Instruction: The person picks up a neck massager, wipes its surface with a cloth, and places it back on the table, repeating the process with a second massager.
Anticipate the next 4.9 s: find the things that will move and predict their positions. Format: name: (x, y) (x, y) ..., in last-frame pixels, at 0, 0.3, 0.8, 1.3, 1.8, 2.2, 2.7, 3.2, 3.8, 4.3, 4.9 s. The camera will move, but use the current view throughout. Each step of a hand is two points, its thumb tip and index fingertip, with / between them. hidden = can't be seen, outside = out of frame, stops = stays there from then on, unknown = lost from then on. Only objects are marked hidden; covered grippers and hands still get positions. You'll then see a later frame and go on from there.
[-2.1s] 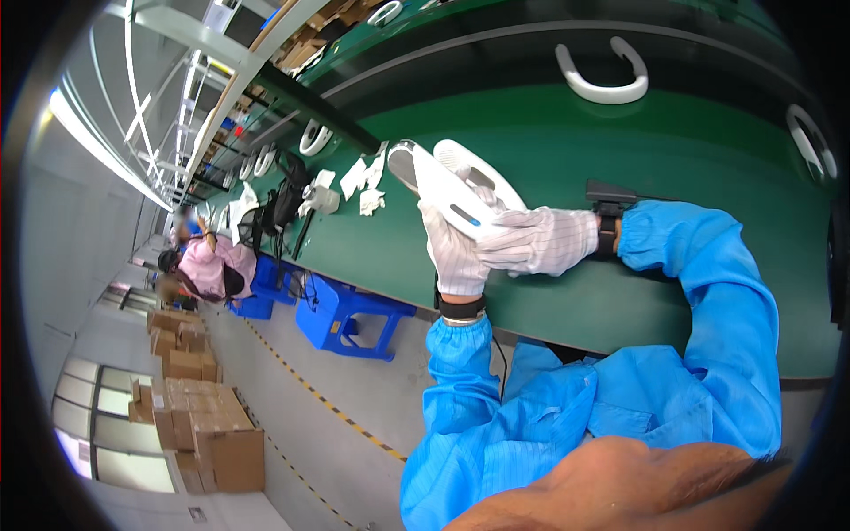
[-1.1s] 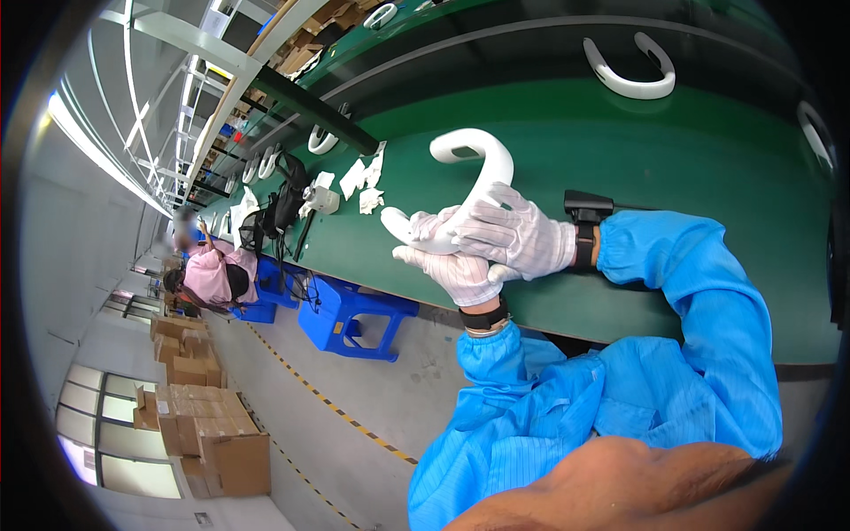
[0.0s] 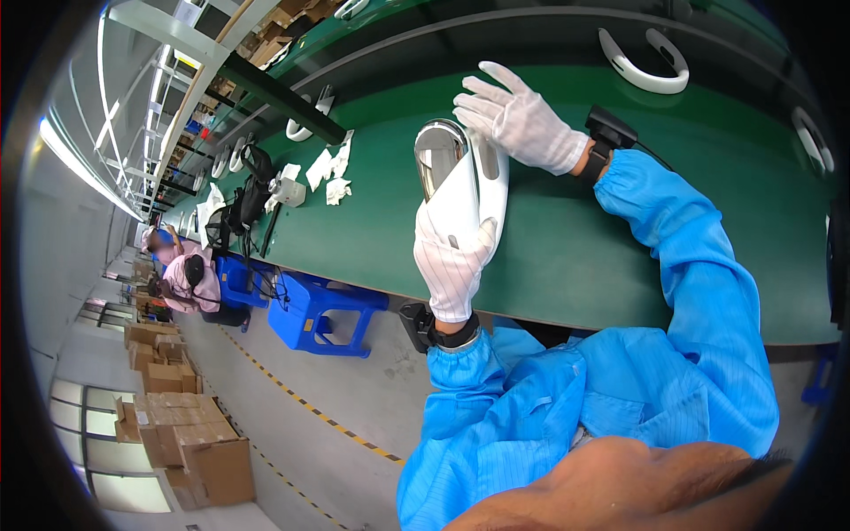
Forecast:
white U-shaped neck massager: (471, 206) (495, 185) (497, 198) (509, 199) (459, 235) (436, 238) (453, 238) (459, 235) (473, 212) (474, 212) (531, 162)
small white wiping cloth: hidden hidden hidden hidden hidden hidden (498, 244) (511, 216) (524, 202) (520, 242) (514, 198)
left hand: (490, 222)/(441, 193) (473, 214)/(432, 193) (470, 222)/(433, 206) (483, 258)/(413, 231) (467, 277)/(398, 236) (456, 271)/(418, 255) (517, 283)/(472, 278) (537, 286)/(533, 258) (564, 296)/(541, 262) (568, 294)/(537, 265) (562, 284)/(535, 259)
right hand: (486, 129)/(461, 112) (500, 234)/(484, 228) (481, 176)/(467, 162) (475, 266)/(440, 253) (455, 267)/(427, 239) (491, 208)/(483, 198) (515, 208)/(496, 190) (516, 194)/(506, 174) (516, 255)/(503, 246) (531, 235)/(525, 230) (506, 248)/(492, 242)

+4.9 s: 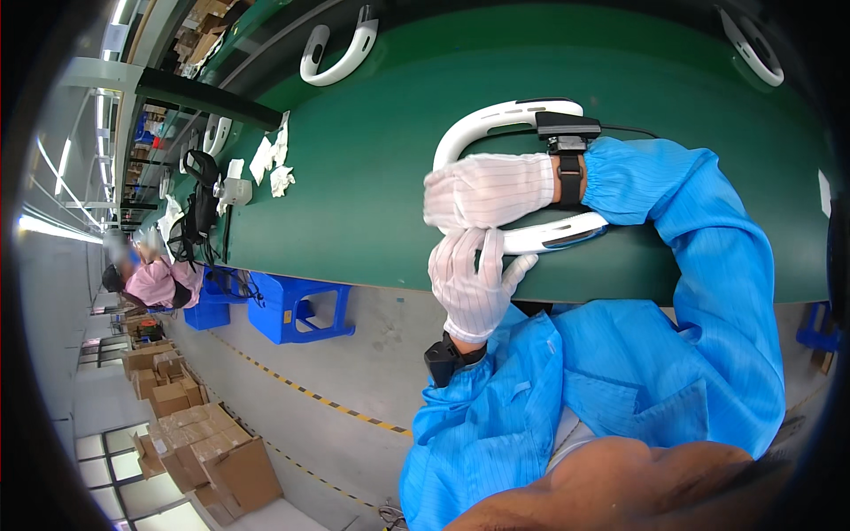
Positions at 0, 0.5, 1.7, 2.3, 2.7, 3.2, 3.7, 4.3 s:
white U-shaped neck massager: (448, 159) (443, 187) outside stops
white U-shaped neck massager: (336, 73) (336, 73) (384, 40) (439, 31) (461, 51) (478, 83) (388, 114) (350, 132)
small white wiping cloth: (466, 162) (456, 125) hidden hidden hidden hidden hidden hidden
left hand: (532, 254)/(496, 233) (535, 259)/(501, 226) (420, 50)/(402, 45) (474, 111)/(458, 86) (503, 150)/(486, 126) (509, 151)/(497, 135) (348, 121)/(396, 90) (280, 166)/(289, 129)
right hand: (463, 221)/(447, 217) (473, 145)/(468, 127) outside (454, 108)/(418, 104) (480, 131)/(451, 135) (481, 34)/outside (451, 162)/(413, 130) (404, 152)/(381, 96)

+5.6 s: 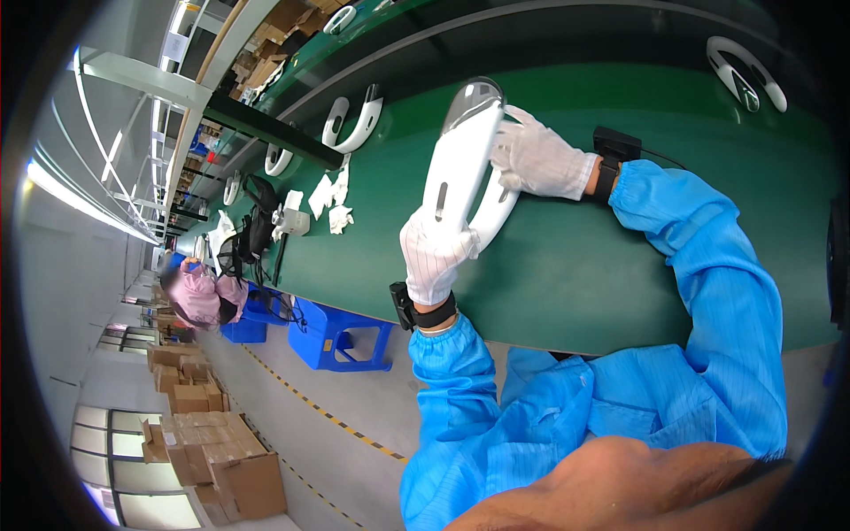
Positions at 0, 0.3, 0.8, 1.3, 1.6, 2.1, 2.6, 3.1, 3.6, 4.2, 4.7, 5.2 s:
white U-shaped neck massager: (467, 206) (471, 197) (443, 185) (479, 244) (488, 255) (507, 255) (501, 261) (470, 246) (464, 231) (640, 4) (692, 24) (692, 24)
left hand: (461, 225)/(452, 219) (483, 218)/(461, 201) (429, 183)/(398, 169) (453, 176)/(485, 172) (471, 176)/(517, 182) (528, 210)/(539, 212) (532, 217)/(552, 216) (482, 197)/(485, 183) (471, 195)/(474, 180) (497, 184)/(496, 180) (511, 189)/(511, 184) (513, 200)/(513, 204)
right hand: (501, 177)/(499, 152) (513, 233)/(487, 200) (513, 233)/(504, 213) (501, 222)/(477, 220) (507, 181)/(488, 184) (531, 149)/(516, 145) (540, 106)/(514, 88) (516, 111)/(510, 138) (557, 192)/(555, 179) (672, 48)/(675, 42) (606, 65)/(594, 56) (597, 75)/(589, 64)

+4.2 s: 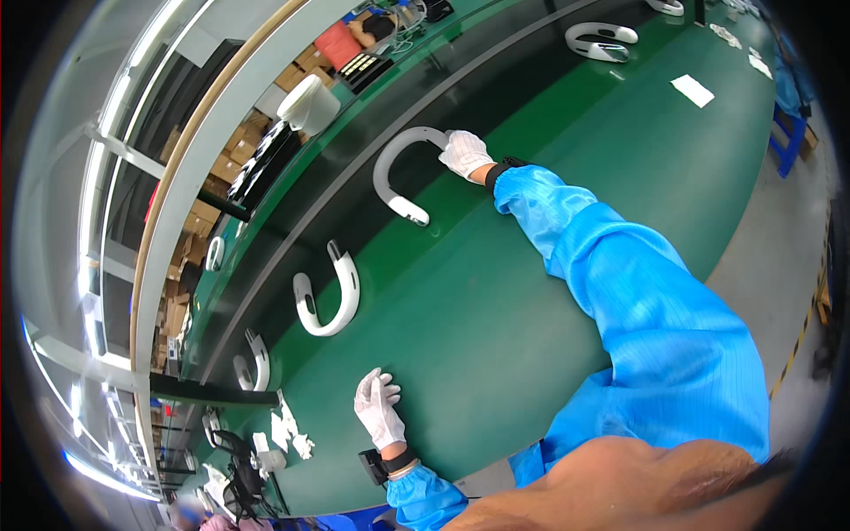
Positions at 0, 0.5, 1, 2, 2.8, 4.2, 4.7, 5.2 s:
white U-shaped neck massager: (393, 147) (394, 262) stops
white U-shaped neck massager: (258, 380) (258, 380) (258, 380) (283, 348) (331, 405) (339, 411) (338, 417) (334, 440)
left hand: (374, 377)/(376, 371) (386, 374)/(387, 368) (395, 377)/(398, 379) (305, 338)/(298, 340) (386, 394)/(364, 390) (381, 415)/(370, 409) (314, 431)/(330, 407) (304, 438)/(316, 416)
right hand: (443, 154)/(444, 143) (392, 235)/(380, 235) (394, 243)/(384, 238) (384, 273)/(364, 272) (307, 355)/(286, 358) (310, 371)/(288, 376) (360, 441)/(343, 448) (377, 426)/(363, 430)

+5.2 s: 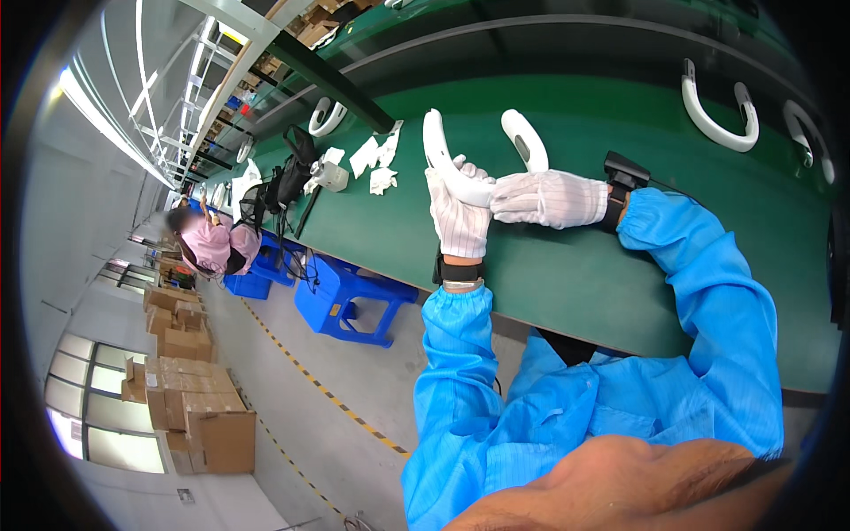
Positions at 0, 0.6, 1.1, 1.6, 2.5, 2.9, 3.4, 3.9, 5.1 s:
white U-shaped neck massager: (475, 192) (502, 191) (509, 199) (521, 161) (540, 232) (556, 180) (556, 171) (542, 229) (544, 248)
small white wiping cloth: hidden hidden hidden hidden (580, 103) (591, 135) (601, 171) (608, 202) hidden
left hand: (420, 171)/(456, 158) (455, 168)/(477, 170) (472, 177)/(480, 182) (467, 177)/(477, 168) (509, 201)/(500, 167) (552, 201)/(532, 170) (551, 179)/(528, 149) (569, 265)/(569, 254) (584, 323)/(566, 276)
right hand: (516, 219)/(498, 211) (507, 210)/(490, 202) (517, 166)/(519, 160) (514, 203)/(496, 205) (579, 81)/(562, 87) (574, 160)/(569, 150) (589, 156)/(577, 138) (603, 195)/(598, 157) (653, 306)/(631, 289)

